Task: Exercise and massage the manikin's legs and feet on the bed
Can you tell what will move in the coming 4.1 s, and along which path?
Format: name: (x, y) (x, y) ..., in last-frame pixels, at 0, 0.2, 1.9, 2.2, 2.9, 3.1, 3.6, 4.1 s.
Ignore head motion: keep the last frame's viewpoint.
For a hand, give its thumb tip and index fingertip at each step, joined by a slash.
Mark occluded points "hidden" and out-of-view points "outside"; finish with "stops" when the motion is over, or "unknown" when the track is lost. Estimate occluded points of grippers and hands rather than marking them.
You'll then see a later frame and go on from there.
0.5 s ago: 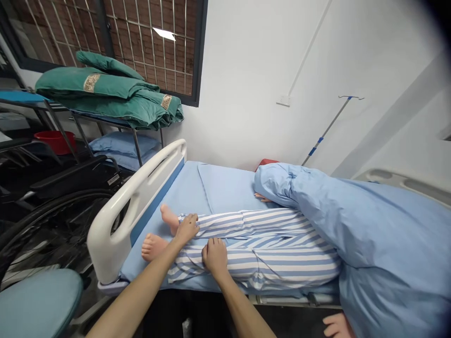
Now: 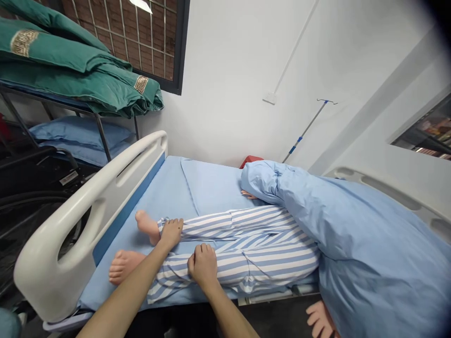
manikin leg in striped pajamas: (222, 224) (222, 224) (269, 192) (319, 194) (227, 208) (220, 219) (219, 220) (245, 199)
left hand: (179, 231)/(183, 221) (178, 228)/(181, 223) (321, 157)/(273, 132) outside unknown

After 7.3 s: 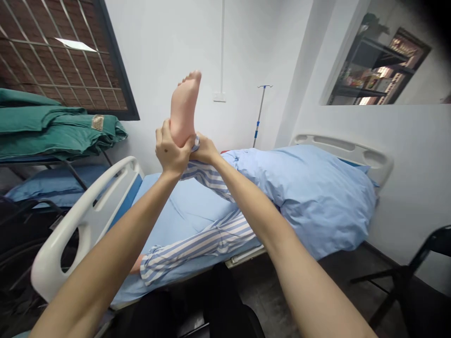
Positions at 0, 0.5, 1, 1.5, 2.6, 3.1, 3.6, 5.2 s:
manikin leg in striped pajamas: (204, 175) (193, 203) (195, 213) (189, 217) stops
manikin leg in striped pajamas: (204, 244) (204, 244) (204, 244) (208, 242) (210, 243) (211, 252) (205, 225) (201, 247)
left hand: (191, 139)/(170, 119) (141, 210)/(127, 209) (153, 230)/(139, 237) (122, 252)/(122, 246) (145, 275)/(144, 274) (145, 306)/(143, 301) (147, 216)/(123, 208) (145, 263)/(142, 256)
right hand: (186, 156)/(189, 140) (153, 215)/(152, 205) (156, 233)/(157, 223) (153, 249)/(155, 242) (152, 276)/(154, 257) (152, 305)/(153, 282) (157, 217)/(160, 198) (148, 268)/(154, 250)

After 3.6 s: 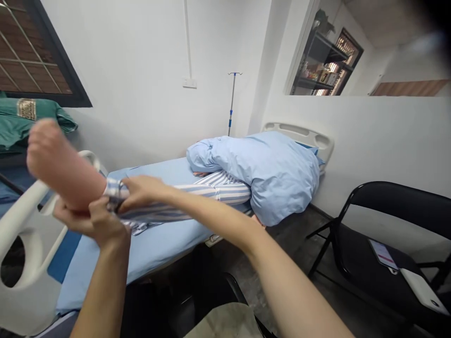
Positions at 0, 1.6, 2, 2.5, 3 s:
manikin leg in striped pajamas: (173, 204) (180, 232) (179, 234) (183, 227) (168, 193)
left hand: (107, 203)/(75, 197) (120, 258)/(115, 253) (122, 258)/(118, 254) (74, 245)/(87, 238) (120, 164)/(87, 160)
right hand: (119, 202)/(123, 186) (124, 262)/(129, 244) (125, 260)/(129, 245) (120, 263)/(123, 249) (119, 184)/(127, 172)

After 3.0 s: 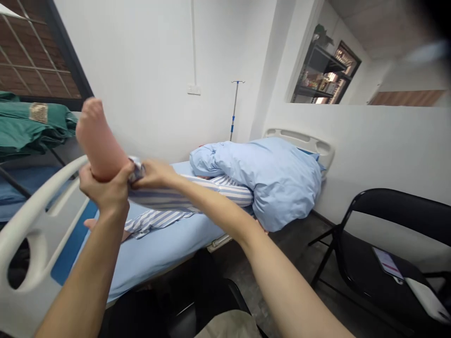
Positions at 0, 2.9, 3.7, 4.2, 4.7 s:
manikin leg in striped pajamas: (176, 196) (174, 192) (187, 169) (189, 222) (197, 231)
left hand: (133, 167)/(102, 163) (132, 158)/(105, 153) (151, 123)/(128, 111) (88, 224)/(88, 223) (102, 245)/(97, 247)
right hand: (131, 187)/(138, 175) (138, 178)/(141, 171) (158, 146)/(162, 141) (129, 243)/(133, 229) (135, 258)/(139, 243)

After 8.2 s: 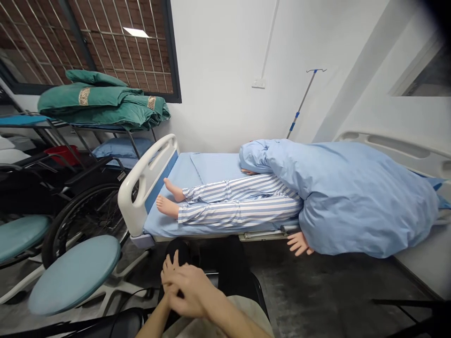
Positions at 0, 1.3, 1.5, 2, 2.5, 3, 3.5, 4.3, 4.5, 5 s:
manikin leg in striped pajamas: (222, 191) (225, 190) (224, 187) (225, 166) (246, 160) (245, 159) (226, 174) (226, 173) (231, 162) (243, 160)
left hand: (185, 263)/(177, 251) (194, 194)/(195, 189) (190, 191)/(192, 187) (200, 175)/(199, 169) (229, 180)/(226, 175) (224, 180)/(222, 173) (194, 171)/(197, 167) (195, 173)/(197, 170) (204, 173)/(206, 166) (223, 181)/(222, 175)
right hand: (171, 299)/(163, 292) (213, 197)/(212, 197) (213, 195)/(212, 195) (236, 167)/(235, 166) (261, 152)/(260, 151) (259, 154)/(257, 152) (233, 178)/(231, 177) (234, 176)/(232, 175) (247, 164)/(245, 163) (256, 156)/(254, 155)

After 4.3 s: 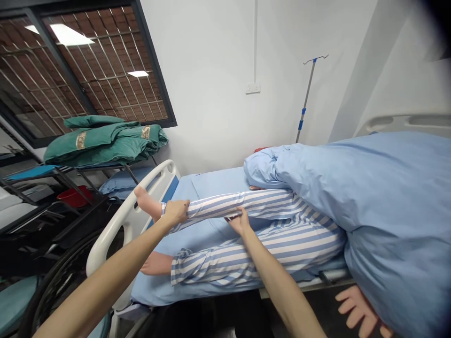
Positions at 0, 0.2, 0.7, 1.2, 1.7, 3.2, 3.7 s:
manikin leg in striped pajamas: (227, 204) (231, 190) (247, 182) (235, 186) (230, 211) (248, 192) (246, 188)
left hand: (184, 215)/(188, 208) (196, 213)/(198, 202) (225, 215)/(223, 206) (203, 212)/(205, 199) (180, 222)/(187, 212) (224, 229)/(221, 214) (217, 225)/(217, 210)
right hand: (237, 208)/(235, 206) (251, 192)/(249, 190) (261, 179)/(259, 177) (255, 189)/(255, 186) (239, 217)/(238, 218) (262, 188)/(259, 185) (260, 189)/(257, 187)

